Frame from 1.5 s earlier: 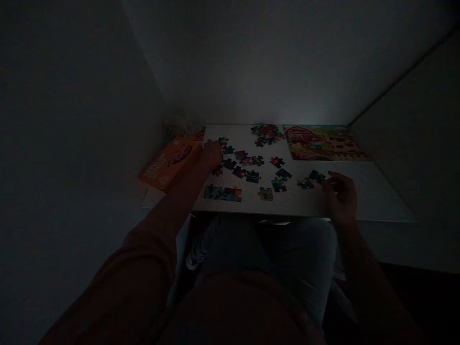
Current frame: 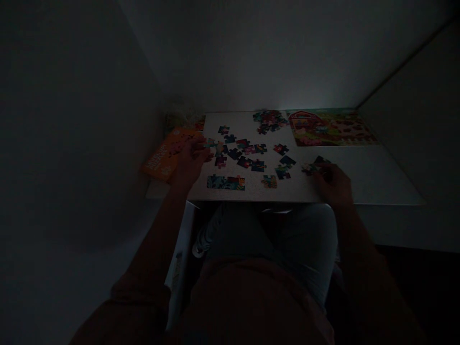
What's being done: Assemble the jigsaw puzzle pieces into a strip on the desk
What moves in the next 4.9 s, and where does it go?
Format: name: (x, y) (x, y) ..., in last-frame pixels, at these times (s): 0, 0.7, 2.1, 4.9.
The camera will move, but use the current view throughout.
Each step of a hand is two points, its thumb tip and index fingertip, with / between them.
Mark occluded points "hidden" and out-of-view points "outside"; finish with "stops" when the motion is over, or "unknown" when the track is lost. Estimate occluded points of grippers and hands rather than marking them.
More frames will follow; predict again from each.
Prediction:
white and gray-green puzzle piece: (214, 147) (217, 162) (223, 165) hidden
left hand: (207, 149)/(205, 141) (213, 165)/(208, 158) (218, 164)/(213, 163) (241, 148)/(233, 147)

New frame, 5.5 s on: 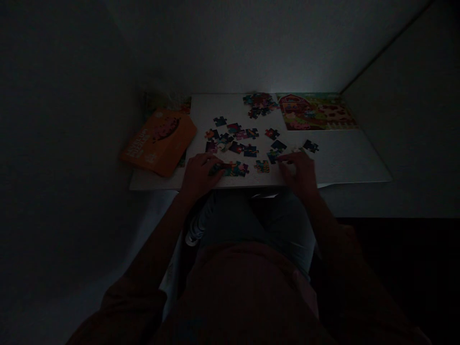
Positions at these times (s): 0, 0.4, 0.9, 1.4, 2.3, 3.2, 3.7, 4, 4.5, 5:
green and orange puzzle piece: (262, 166) hidden hidden hidden (263, 164) (262, 155) stops
left hand: (223, 170)/(222, 165) (218, 169)/(220, 163) (217, 169)/(218, 165) (218, 168)/(216, 164) (220, 170)/(220, 166) (213, 151)/(213, 142) (213, 158)/(209, 147) (214, 159)/(207, 150) (213, 161)/(208, 146) (213, 155)/(209, 146)
right hand: (279, 164)/(275, 160) (243, 175)/(234, 170) (248, 178)/(236, 172) (255, 173)/(250, 160) (264, 167)/(267, 158) (262, 157)/(269, 148) (263, 156)/(270, 150) (263, 158)/(270, 151) (263, 158)/(270, 151) (262, 159)/(262, 153)

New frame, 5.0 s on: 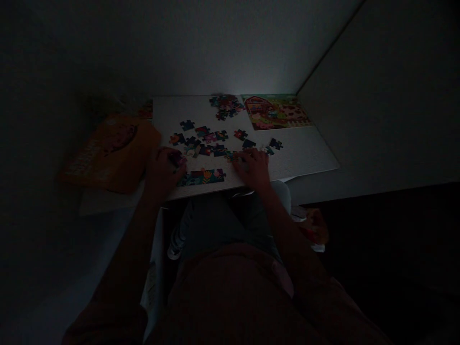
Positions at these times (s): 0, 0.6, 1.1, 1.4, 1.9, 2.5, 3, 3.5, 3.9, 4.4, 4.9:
purple, white and teal puzzle piece: (267, 150) (267, 153) (266, 154) (267, 162) (263, 169) (245, 179) (227, 173) stops
dark blue and green puzzle piece: (245, 155) (245, 155) (245, 155) (245, 155) (245, 155) (245, 155) hidden hidden hidden (245, 156) (244, 166)
left hand: (183, 163)/(178, 154) (177, 164)/(178, 154) (183, 163)/(181, 154) (186, 165)/(183, 157) (195, 175)/(192, 166) (196, 177)/(193, 169) (196, 178)/(194, 170) (197, 178)/(194, 169) (196, 178)/(193, 169) (195, 175)/(189, 168) (194, 174)/(186, 168)
right hand: (234, 162)/(234, 155) (245, 159)/(244, 149) (263, 155)/(266, 150) (269, 159)/(272, 156) (263, 174)/(265, 162) (242, 185)/(243, 174) (227, 178)/(229, 168) (228, 177)/(228, 162) (233, 170)/(232, 159) (243, 163)/(243, 149) (243, 171)/(240, 156)

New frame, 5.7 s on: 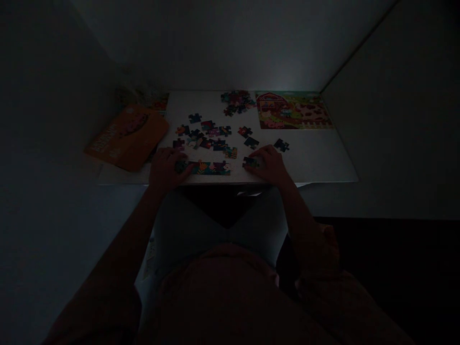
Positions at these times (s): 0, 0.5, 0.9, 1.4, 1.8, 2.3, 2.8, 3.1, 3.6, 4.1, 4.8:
white and gray-green puzzle piece: (195, 140) (195, 140) (195, 140) (195, 144) (195, 148) (194, 152) (190, 149) (195, 155) (204, 165) (214, 167) (228, 169)
dark blue and green puzzle piece: (251, 163) (254, 155) (253, 153) (253, 153) (255, 153) (254, 152) (254, 152) (253, 152) (246, 155) stops
left hand: (191, 164)/(186, 158) (191, 164)/(187, 158) (193, 165)/(190, 157) (202, 157)/(204, 142) (196, 168)/(196, 152) (197, 155)/(191, 149) (194, 149)/(193, 150) (193, 150)/(193, 152) (198, 171)/(198, 160) (193, 165)/(196, 158) (192, 164)/(194, 156)
right hand: (245, 167)/(248, 157) (249, 158)/(251, 151) (247, 157)/(252, 154) (249, 157)/(256, 152) (252, 156)/(258, 150) (251, 155)/(258, 150) (251, 156)/(258, 150) (250, 156)/(258, 150) (243, 161)/(242, 157) (216, 191)/(209, 173) (232, 189)/(227, 171)

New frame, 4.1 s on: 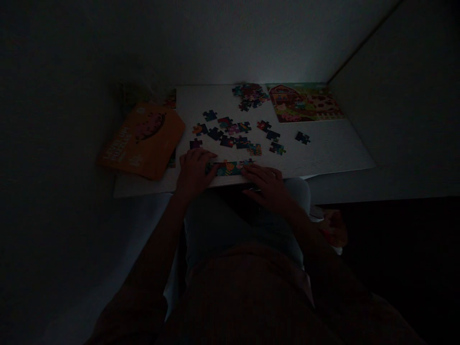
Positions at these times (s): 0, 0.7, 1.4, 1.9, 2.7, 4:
white and gray-green puzzle piece: (241, 165) (258, 165) stops
green and orange puzzle piece: (254, 149) (254, 149) (254, 149) (252, 153) (258, 154) (270, 162)
dark blue and green puzzle piece: (277, 149) (277, 149) (277, 149) (260, 143) stops
left hand: (215, 165)/(216, 157) (214, 164)/(213, 155) (216, 164)/(210, 155) (217, 163)/(209, 155) (215, 163)/(207, 155) (209, 160)/(202, 152)
right hand: (243, 190)/(235, 172) (259, 187)/(252, 168) (276, 166)/(273, 153) (259, 161)/(253, 152) (259, 156)/(259, 145) (273, 166)/(267, 159)

